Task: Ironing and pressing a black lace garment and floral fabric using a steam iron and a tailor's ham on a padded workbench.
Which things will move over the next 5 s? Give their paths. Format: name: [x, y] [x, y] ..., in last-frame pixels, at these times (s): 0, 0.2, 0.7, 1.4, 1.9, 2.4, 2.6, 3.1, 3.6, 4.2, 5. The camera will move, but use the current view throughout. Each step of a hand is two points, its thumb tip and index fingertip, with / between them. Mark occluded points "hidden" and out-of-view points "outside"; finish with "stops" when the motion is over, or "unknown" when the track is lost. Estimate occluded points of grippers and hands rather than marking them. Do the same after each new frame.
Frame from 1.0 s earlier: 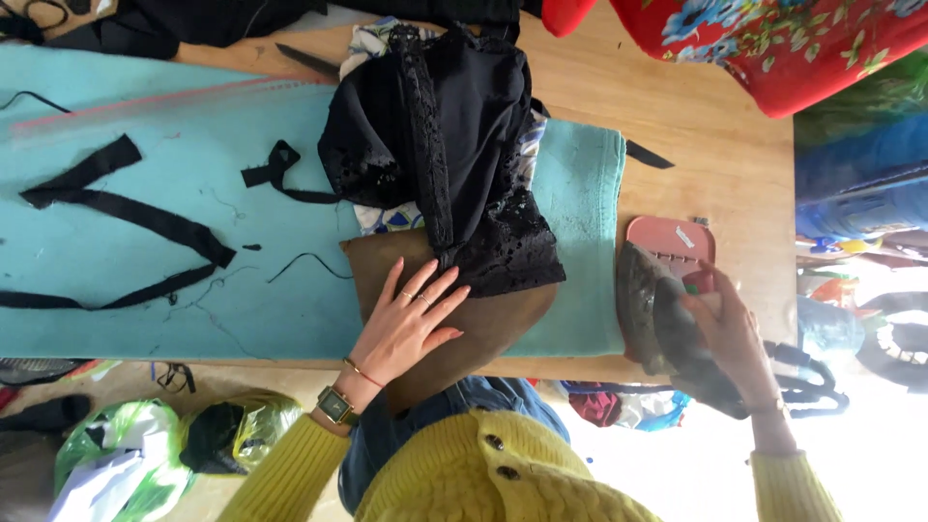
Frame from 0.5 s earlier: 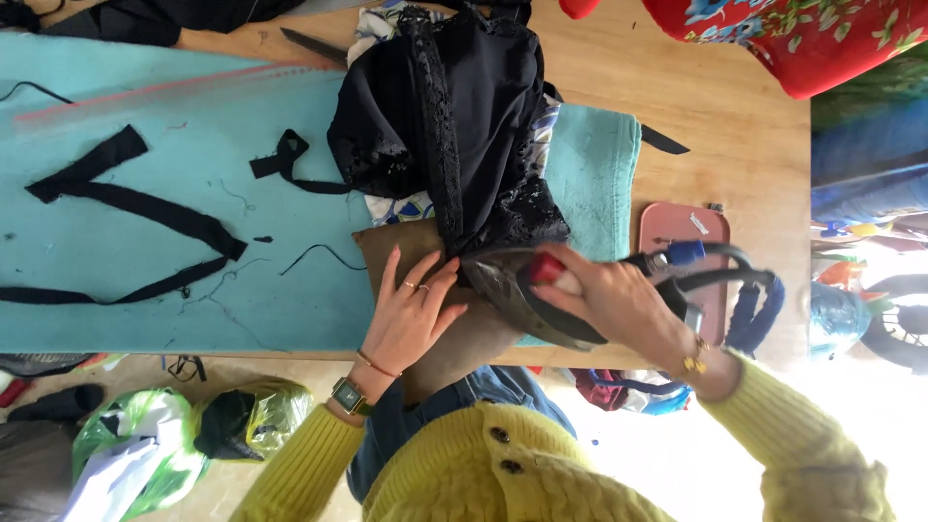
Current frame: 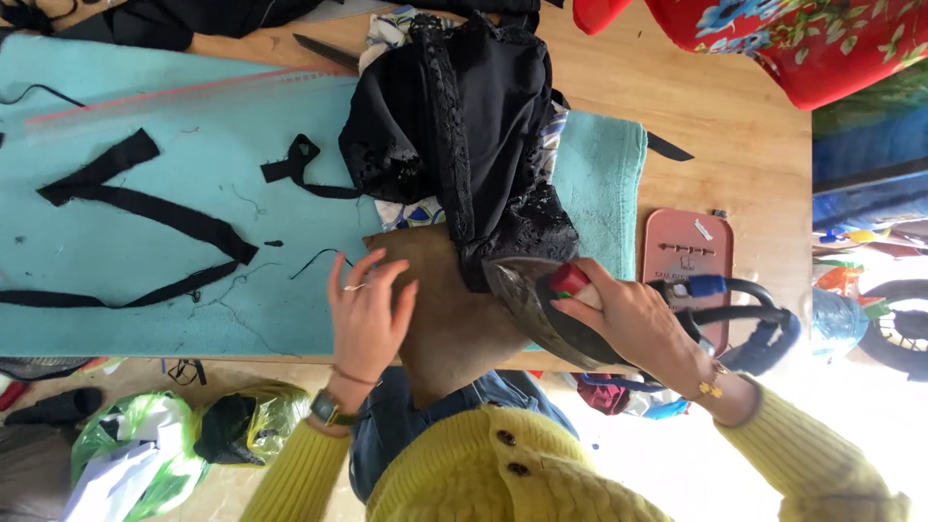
steam iron with red handle: [570, 309] [584, 317] [597, 320] [702, 340] [710, 303] [701, 309] stops
black lace garment: [458, 145] [458, 145] [458, 145] [458, 145] [454, 147] [455, 151] [452, 145] [386, 225] [343, 179] [408, 166] [400, 201]
left hand: [413, 283]/[404, 264] [424, 287]/[418, 268] [478, 283]/[480, 264] [511, 290]/[513, 274] [477, 240]/[477, 236] [418, 241]/[417, 219] [373, 241]/[378, 218] [158, 282]/[204, 233] outside [335, 295]/[304, 234] [391, 233]/[363, 196]
right hand: [562, 307]/[577, 274] [575, 309]/[589, 283] [592, 315]/[607, 289] [702, 304]/[707, 302] [683, 277]/[720, 229] [465, 315]/[467, 265] [463, 338]/[458, 295] [482, 256]/[485, 178] [543, 127]/[573, 115] [450, 315]/[440, 240] [516, 208]/[495, 196]

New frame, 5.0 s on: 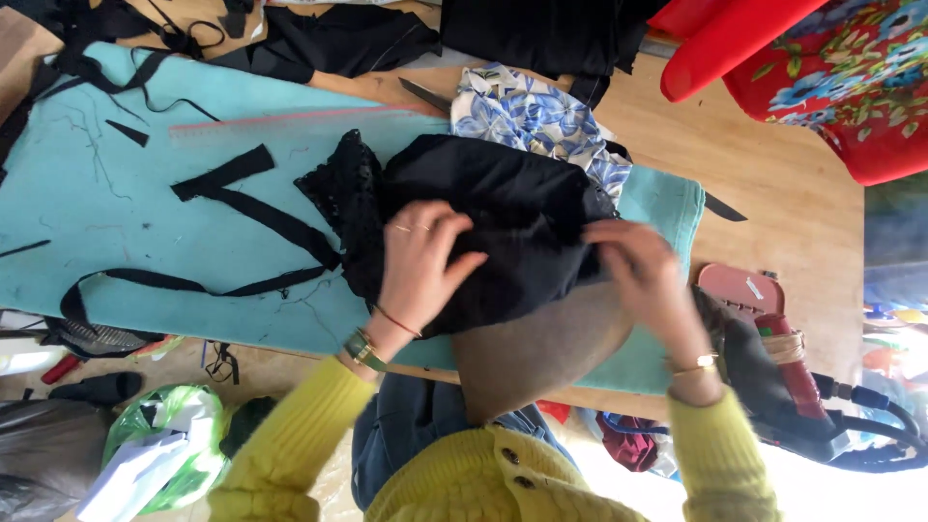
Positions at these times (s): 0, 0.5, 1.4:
black lace garment: [478, 232] [472, 226] [516, 255]
left hand: [481, 259]/[465, 224] [524, 292]/[516, 286] [649, 351]/[662, 317]
right hand: [602, 249]/[585, 237] [507, 270]/[489, 281] [473, 439]/[460, 440]

